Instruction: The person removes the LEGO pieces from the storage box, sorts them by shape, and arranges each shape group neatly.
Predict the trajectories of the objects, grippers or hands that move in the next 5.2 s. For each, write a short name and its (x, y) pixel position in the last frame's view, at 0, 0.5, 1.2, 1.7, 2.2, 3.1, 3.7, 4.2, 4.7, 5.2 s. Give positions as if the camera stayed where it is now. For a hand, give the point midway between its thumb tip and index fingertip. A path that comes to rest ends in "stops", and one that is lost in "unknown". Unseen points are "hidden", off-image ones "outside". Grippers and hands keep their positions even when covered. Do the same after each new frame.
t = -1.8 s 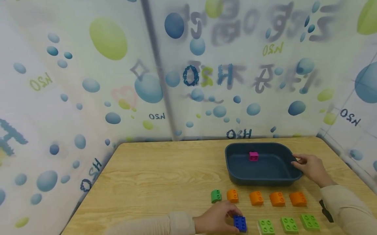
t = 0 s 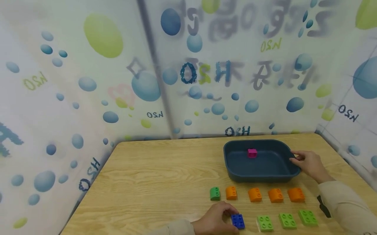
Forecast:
left hand: (235, 222) (235, 223) (235, 225) (236, 225) (236, 225) (247, 175) (252, 148) (251, 148) (251, 151) (253, 159)

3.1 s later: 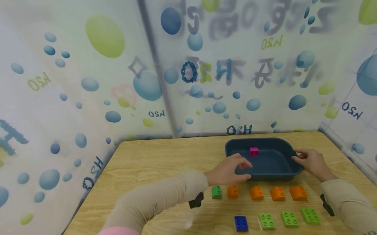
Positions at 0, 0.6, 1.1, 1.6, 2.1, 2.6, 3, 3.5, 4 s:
magenta square LEGO brick: (254, 151) (254, 151) (254, 151) (255, 151) (256, 156) (258, 160) (257, 161) (251, 156) (240, 163)
left hand: (248, 173) (254, 146) (252, 147) (253, 150) (255, 157) (256, 158) (255, 161) (249, 156) (238, 165)

